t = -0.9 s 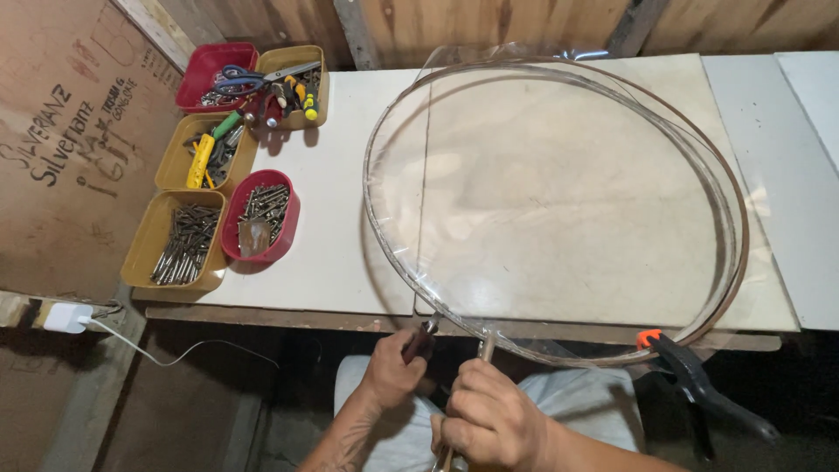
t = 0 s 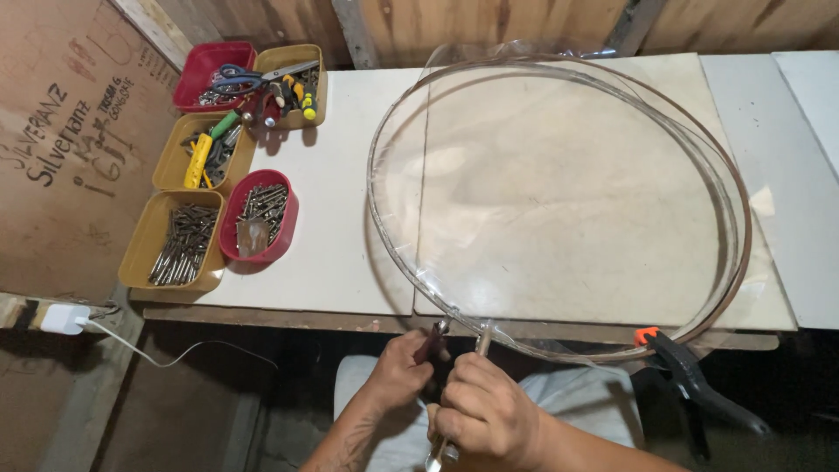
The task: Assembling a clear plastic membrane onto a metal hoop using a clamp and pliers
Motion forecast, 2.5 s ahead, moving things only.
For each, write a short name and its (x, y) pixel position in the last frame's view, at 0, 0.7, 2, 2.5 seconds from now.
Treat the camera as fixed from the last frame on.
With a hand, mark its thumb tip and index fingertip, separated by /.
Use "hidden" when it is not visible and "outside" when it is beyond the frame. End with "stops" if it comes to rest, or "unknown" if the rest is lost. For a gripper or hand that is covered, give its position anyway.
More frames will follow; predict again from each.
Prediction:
metal hoop with clear plastic membrane: (560, 210) (556, 200) (558, 205) (565, 178)
dark red-handled pliers: (434, 345) (431, 328) (444, 338) (448, 311)
silver locking pliers: (460, 396) (465, 387) (469, 396) (474, 364)
left hand: (423, 367)/(447, 359) (424, 351)/(429, 347) (435, 359)/(440, 356) (434, 336)/(446, 330)
right hand: (428, 414)/(445, 420) (426, 396)/(458, 409) (435, 408)/(461, 426) (447, 367)/(473, 386)

